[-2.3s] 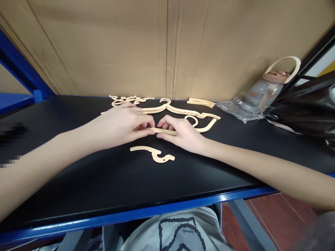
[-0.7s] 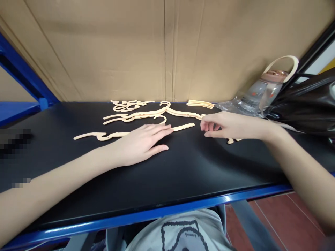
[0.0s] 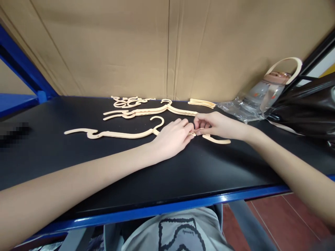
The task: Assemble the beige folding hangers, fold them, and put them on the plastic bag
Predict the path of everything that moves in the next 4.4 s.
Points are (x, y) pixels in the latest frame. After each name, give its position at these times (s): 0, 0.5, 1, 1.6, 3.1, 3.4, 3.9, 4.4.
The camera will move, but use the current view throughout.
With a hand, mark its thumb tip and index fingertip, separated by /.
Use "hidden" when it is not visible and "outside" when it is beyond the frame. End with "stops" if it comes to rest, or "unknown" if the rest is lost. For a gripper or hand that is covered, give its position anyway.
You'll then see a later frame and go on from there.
beige folding hanger: (154, 130) (150, 127) (148, 126) (149, 125) (148, 127) stops
beige hanger end piece: (210, 138) (206, 137) (200, 126) (202, 129) (199, 131) (201, 130) (202, 130) (199, 131)
left hand: (191, 135)/(188, 137) (191, 133)/(186, 136) (188, 132)/(183, 136) (188, 132)/(182, 136) (188, 129)/(181, 134) (186, 134)/(186, 131) (186, 134)/(187, 133) (185, 135)/(189, 133)
right hand: (198, 133)/(199, 132) (194, 133)/(195, 134) (193, 127)/(194, 128) (190, 135)/(191, 132) (192, 140)/(194, 135) (191, 141)/(195, 135) (190, 139)/(191, 137) (185, 140)/(191, 140)

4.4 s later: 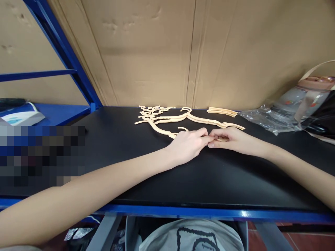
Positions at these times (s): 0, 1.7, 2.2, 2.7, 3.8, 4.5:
beige folding hanger: (173, 135) (190, 115) stops
right hand: (208, 147)/(213, 147) (224, 120)/(223, 119) (222, 120)/(222, 120) (219, 122)/(218, 119) (220, 123)/(221, 123) (218, 124)/(219, 123)

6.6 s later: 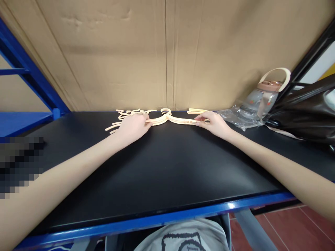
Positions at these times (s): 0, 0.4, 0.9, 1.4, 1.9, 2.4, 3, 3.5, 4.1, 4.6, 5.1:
left hand: (149, 122)/(147, 124) (150, 122)/(149, 124) (151, 125)/(146, 121) (149, 124)/(142, 124) (148, 124)/(143, 124) (148, 123)/(144, 126) (149, 123)/(144, 126) (148, 121)/(145, 126) (148, 121)/(145, 126) (144, 124)/(139, 125) (137, 125)/(131, 125)

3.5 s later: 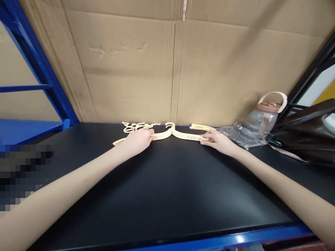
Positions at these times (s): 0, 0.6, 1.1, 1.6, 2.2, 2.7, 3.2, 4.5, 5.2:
beige hanger hook: hidden hidden hidden hidden hidden hidden (150, 113) (173, 169) (173, 169)
beige hanger end piece: hidden hidden hidden hidden hidden hidden (150, 121) (178, 175) (178, 175)
beige hanger end piece: hidden hidden hidden hidden hidden hidden hidden (149, 125) (178, 164)
left hand: (153, 136)/(150, 140) (153, 136)/(150, 141) (150, 139)/(145, 139) (143, 139)/(136, 139) (130, 132)/(134, 130) (138, 134)/(136, 133) (143, 117)/(139, 120) (149, 129)/(144, 131) (159, 143)/(154, 144)
right hand: (201, 141)/(198, 138) (200, 141)/(202, 141) (201, 141)/(202, 141) (199, 141)/(200, 141) (199, 137)/(199, 134) (201, 137)/(199, 135) (200, 139)/(199, 137) (207, 130)/(206, 130) (204, 131)/(204, 131)

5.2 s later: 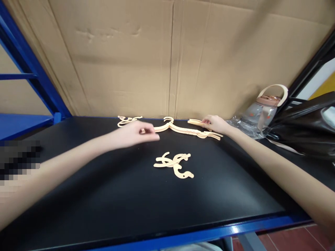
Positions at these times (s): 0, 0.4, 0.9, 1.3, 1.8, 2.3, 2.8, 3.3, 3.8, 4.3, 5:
beige curved hanger arm: (197, 123) (198, 124) (192, 123) (178, 144) (183, 149) (179, 149) (180, 150) (182, 151) (181, 152) (180, 150) (174, 144)
beige curved hanger arm: (197, 121) (198, 122) (192, 121) (177, 142) (178, 142) (178, 146) (179, 147) (181, 147) (181, 148) (180, 147) (174, 141)
left hand: (157, 137)/(151, 139) (131, 112)/(132, 119) (132, 105)/(137, 112) (168, 148)/(175, 143) (169, 148)/(171, 140) (165, 148)/(172, 145) (166, 148)/(169, 144) (164, 149)/(169, 146) (167, 150)/(171, 148) (167, 151)/(171, 148) (161, 143)/(162, 142)
right hand: (203, 125)/(202, 125) (202, 126)/(207, 130) (200, 125)/(204, 131) (184, 142)/(187, 148) (185, 142)/(187, 148) (184, 145)/(183, 145) (184, 148)/(182, 147) (195, 149)/(191, 150) (193, 160)/(195, 156) (195, 154)/(192, 152) (187, 146)/(187, 146)

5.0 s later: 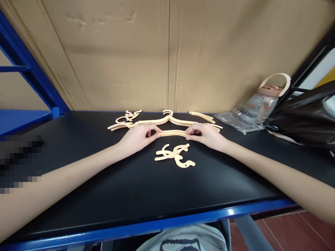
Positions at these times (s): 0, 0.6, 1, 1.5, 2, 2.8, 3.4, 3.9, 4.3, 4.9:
beige hanger hook: (171, 153) (171, 153) (176, 150) (176, 142) (178, 137) (184, 140) (195, 124) (189, 129) stops
beige hanger end piece: (177, 160) (177, 160) (177, 160) (178, 149) (173, 143) (148, 167) (152, 165) stops
beige hanger end piece: (176, 149) (176, 149) (173, 151) (174, 145) (171, 139) (156, 162) stops
beige curved hanger arm: (173, 135) (174, 134) (174, 134) (174, 134) (174, 134) (174, 134) (175, 135) (171, 135) (171, 136) (170, 147)
left hand: (160, 135)/(161, 134) (166, 138)/(166, 134) (170, 155)/(172, 152) (168, 143)/(170, 144) (165, 135)/(168, 138) (163, 141)/(164, 147) (163, 136)/(163, 140) (157, 136)/(153, 136) (155, 136)/(155, 138) (151, 135)/(149, 143)
right hand: (186, 137)/(186, 137) (188, 135)/(185, 131) (185, 151)/(179, 147) (182, 144)/(180, 142) (179, 149)/(177, 132) (192, 142)/(191, 145) (191, 132)/(193, 132) (187, 133)/(189, 137) (186, 133)/(190, 137) (186, 133)/(186, 132)

